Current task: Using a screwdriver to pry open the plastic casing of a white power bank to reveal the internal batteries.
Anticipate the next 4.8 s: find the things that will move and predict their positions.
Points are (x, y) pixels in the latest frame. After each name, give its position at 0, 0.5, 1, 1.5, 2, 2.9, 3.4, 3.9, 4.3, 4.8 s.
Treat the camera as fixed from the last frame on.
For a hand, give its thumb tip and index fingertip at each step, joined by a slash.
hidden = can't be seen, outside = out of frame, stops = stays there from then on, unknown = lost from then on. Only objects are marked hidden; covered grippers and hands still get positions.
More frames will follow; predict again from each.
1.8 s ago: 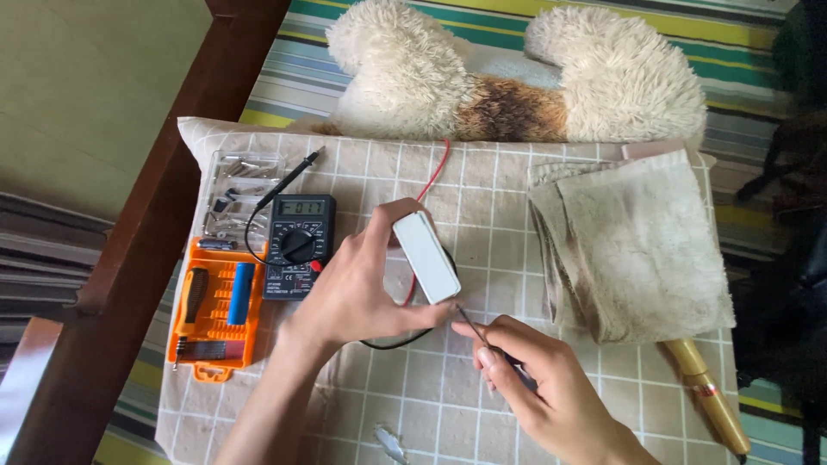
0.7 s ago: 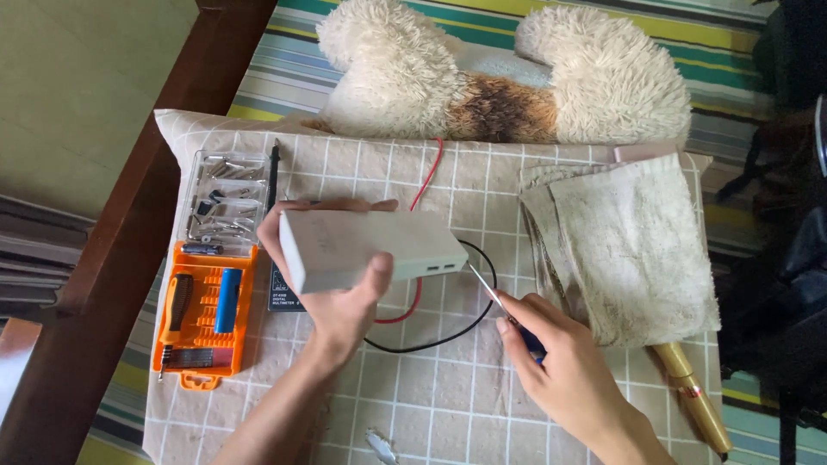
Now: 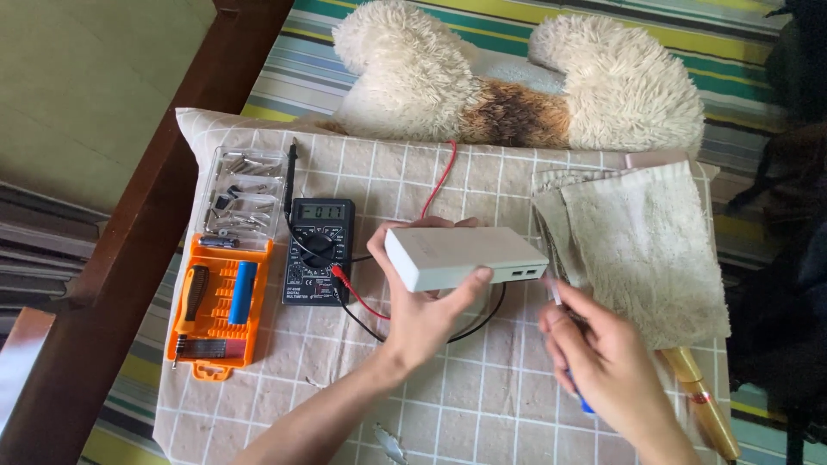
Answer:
white power bank: (463, 256) (468, 269) (465, 267) (466, 266) (470, 267) (471, 263) (485, 279) (455, 251) (452, 245) (469, 249)
blue-handled screwdriver: (569, 351) (510, 365) (513, 365) (517, 363) (515, 364) (516, 362) (507, 380) (548, 347) (548, 339) (538, 348)
left hand: (484, 275)/(411, 236) (504, 296)/(426, 245) (501, 292)/(424, 243) (499, 292)/(424, 245) (502, 293)/(428, 246) (505, 288)/(426, 245) (519, 311)/(454, 256) (480, 264)/(407, 235) (466, 251)/(404, 228) (485, 270)/(435, 232)
right hand: (551, 327)/(544, 275) (502, 375)/(487, 322) (505, 378)/(480, 323) (513, 376)/(488, 329) (511, 374)/(480, 327) (509, 367)/(480, 323) (497, 385)/(459, 346) (544, 349)/(509, 314) (533, 347)/(507, 306) (523, 347)/(500, 308)

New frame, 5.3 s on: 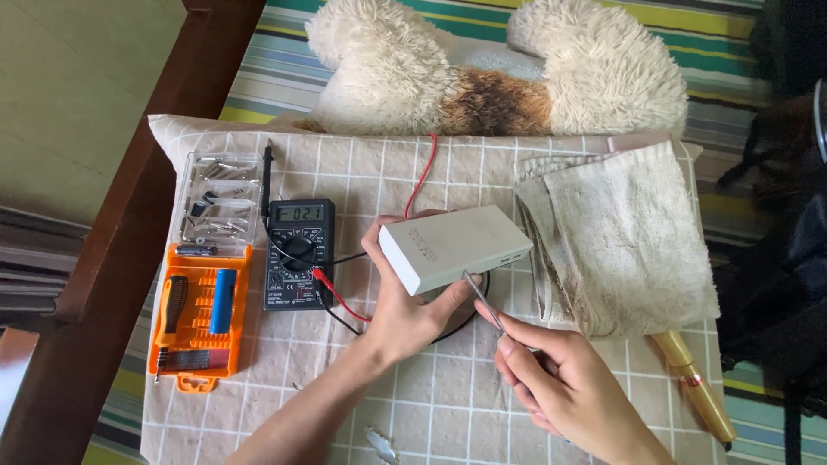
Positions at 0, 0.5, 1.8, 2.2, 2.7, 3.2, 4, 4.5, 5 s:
white power bank: (454, 247) (459, 252) (450, 254) (452, 257) (453, 259) (446, 254) (419, 246) (444, 288) (448, 326)
blue-handled screwdriver: (517, 344) (508, 346) (477, 358) (466, 359) (465, 358) (471, 353) (473, 350) (504, 356) (521, 350)
left hand: (474, 279)/(409, 230) (482, 291)/(411, 228) (476, 281)/(406, 236) (480, 288)/(406, 250) (483, 289)/(409, 254) (479, 280)/(402, 249) (458, 267)/(382, 250) (395, 298)/(439, 272) (454, 350)/(489, 300)
right hand: (504, 350)/(477, 302) (497, 356)/(468, 308) (468, 355)/(439, 358) (456, 354)/(443, 365) (457, 353)/(445, 366) (462, 350)/(448, 362) (462, 354)/(435, 345) (494, 360)/(462, 357) (505, 353)/(489, 358)

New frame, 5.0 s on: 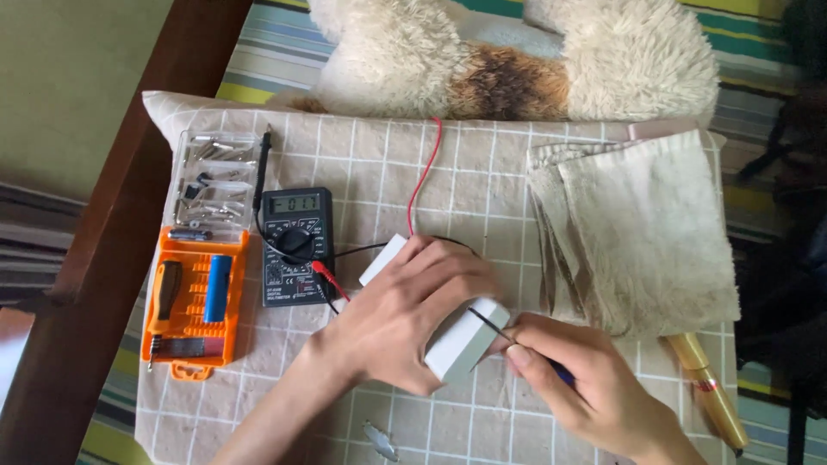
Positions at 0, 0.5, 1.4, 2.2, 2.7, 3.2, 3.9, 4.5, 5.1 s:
white power bank: (452, 323) (430, 310) (428, 316) (435, 316) (434, 307) (424, 294) (399, 323) (369, 319) (366, 342)
blue-handled screwdriver: (530, 351) (510, 375) (524, 390) (557, 352) (563, 331) (563, 322) (540, 346) (502, 378) (498, 400)
left hand: (459, 349)/(498, 297) (449, 337)/(468, 286) (441, 338)/(463, 288) (452, 327)/(471, 280) (498, 394)/(470, 280) (512, 402)/(501, 300) (372, 328)/(426, 277) (347, 297)/(394, 309) (349, 331)/(408, 338)
right hand: (513, 354)/(495, 357) (496, 381)/(484, 365) (616, 429)/(497, 335) (615, 373)/(538, 300) (562, 357)/(532, 312) (552, 335)/(535, 317) (529, 356)/(502, 357) (488, 380)/(461, 385) (483, 402)/(448, 377)

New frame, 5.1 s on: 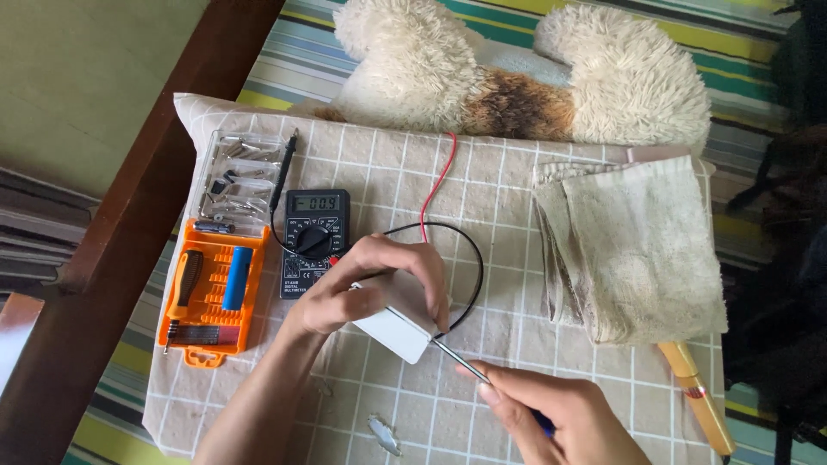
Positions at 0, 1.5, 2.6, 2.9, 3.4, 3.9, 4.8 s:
white power bank: (397, 316) (410, 325) (473, 259) (481, 278) (484, 299) (486, 307) (453, 276)
blue-handled screwdriver: (504, 391) (503, 358) (533, 269) (542, 288) (508, 258) (495, 279) (565, 224)
left hand: (387, 301)/(431, 318) (398, 301)/(423, 311) (472, 265)/(465, 202) (474, 283)/(470, 226) (483, 280)/(478, 240) (484, 282)/(484, 239) (437, 249)/(436, 189)
right hand: (490, 392)/(456, 370) (448, 403)/(461, 324) (493, 313)/(495, 256) (504, 332)/(511, 303) (493, 314)/(454, 212) (485, 295)/(457, 230) (542, 223)/(526, 202)

